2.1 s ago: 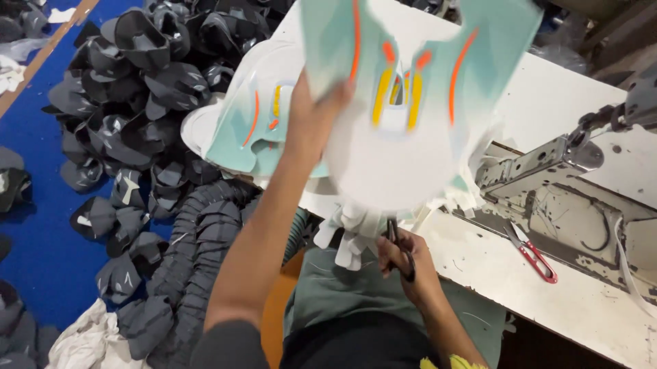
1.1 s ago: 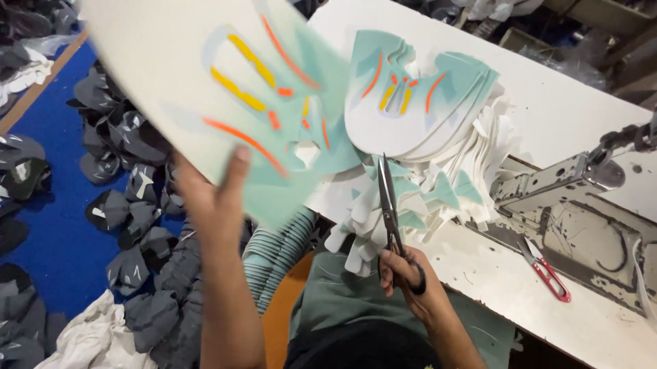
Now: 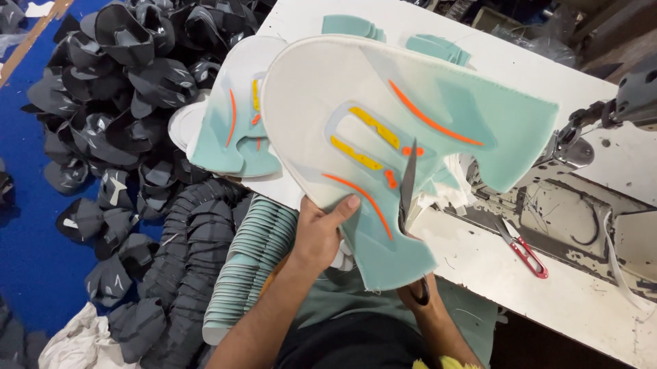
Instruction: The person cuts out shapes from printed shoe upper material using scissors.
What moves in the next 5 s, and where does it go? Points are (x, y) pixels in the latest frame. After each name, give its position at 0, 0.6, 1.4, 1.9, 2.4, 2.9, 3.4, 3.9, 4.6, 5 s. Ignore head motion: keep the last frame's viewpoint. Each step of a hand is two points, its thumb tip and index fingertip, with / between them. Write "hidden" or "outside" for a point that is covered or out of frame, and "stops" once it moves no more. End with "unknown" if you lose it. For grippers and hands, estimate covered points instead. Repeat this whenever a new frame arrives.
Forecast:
large black scissors: (406, 210) (406, 214) (402, 224) (401, 222) (397, 218) (398, 225) (393, 224) (392, 227) (386, 177) (387, 169)
teal and white shoe upper: (364, 141) (387, 142) (398, 155) (396, 154) (393, 158) (400, 176) (391, 180) (390, 198) (398, 198) (401, 183)
left hand: (354, 200)/(354, 179) (347, 185)/(342, 160) (351, 179)/(343, 149) (350, 182)/(345, 153) (349, 161)/(342, 130) (354, 175)/(347, 145) (351, 159)/(346, 133) (350, 178)/(343, 149) (341, 195)/(342, 174) (341, 206)/(338, 180)
right hand: (388, 261)/(388, 249) (401, 265)/(401, 261) (402, 269)/(391, 263) (394, 265)/(393, 265) (391, 259)/(389, 262) (387, 264)/(386, 265) (383, 257)/(385, 261) (381, 267)/(374, 259) (381, 255)/(380, 236) (379, 253)/(377, 239)

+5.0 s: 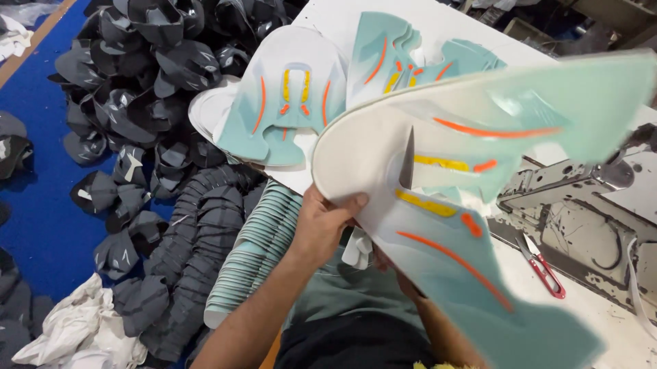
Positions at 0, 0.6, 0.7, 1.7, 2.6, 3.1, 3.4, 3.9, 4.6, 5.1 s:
large black scissors: (408, 169) (413, 183) (410, 184) (417, 174) (427, 211) (427, 204) (428, 208) (407, 222) (401, 218) (399, 259)
teal and white shoe upper: (426, 182) (438, 181) (437, 183) (421, 159) (434, 224) (410, 225) (406, 236) (432, 79) (399, 33) (399, 33)
teal and white shoe upper: (296, 88) (296, 88) (296, 88) (296, 88) (296, 88) (296, 88) (296, 88) (296, 88) (278, 92) (324, 94)
left hand: (364, 199)/(362, 174) (367, 207)/(363, 175) (364, 197)/(360, 165) (377, 178)/(375, 159) (388, 213)/(394, 202) (374, 202)/(385, 182) (373, 210)/(386, 186) (375, 64)/(354, 35) (258, 108)/(211, 92) (317, 168)/(310, 145)
right hand: (392, 251)/(390, 238) (395, 263)/(391, 254) (396, 263)/(393, 255) (402, 257)/(398, 244) (431, 241)/(410, 225) (419, 244)/(408, 232) (413, 246)/(409, 234) (394, 245)/(394, 254) (393, 248)/(391, 262) (385, 270)/(376, 262)

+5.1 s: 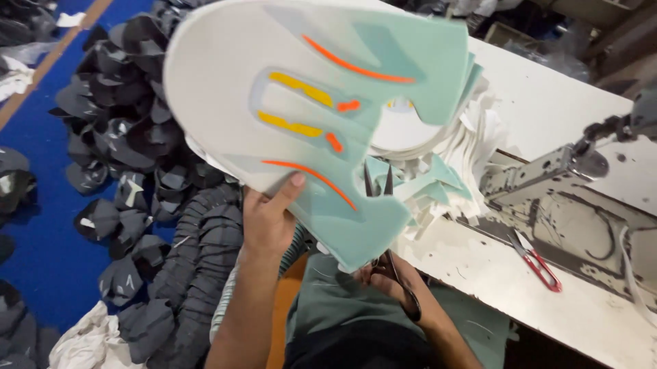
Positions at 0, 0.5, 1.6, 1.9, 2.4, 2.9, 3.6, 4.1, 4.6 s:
large black scissors: (388, 261) (390, 206) (402, 226) (400, 227) (391, 216) (393, 226) (402, 221) (402, 184) (407, 175)
teal and white shoe upper: (296, 108) (342, 128) (392, 164) (394, 165) (379, 156) (390, 181) (399, 198) (406, 203) (424, 183)
left hand: (298, 180)/(289, 157) (334, 194)/(334, 176) (344, 192)/(351, 171) (346, 193)/(353, 172) (341, 167)/(329, 139) (351, 184)/(342, 150) (357, 185)/(353, 157) stops
right hand: (375, 273)/(367, 267) (386, 252)/(385, 242) (401, 268)/(399, 263) (398, 267)/(395, 259) (383, 258)/(384, 262) (382, 262)/(384, 264) (389, 261)/(384, 251) (391, 253)/(396, 233) (390, 257)/(382, 239)

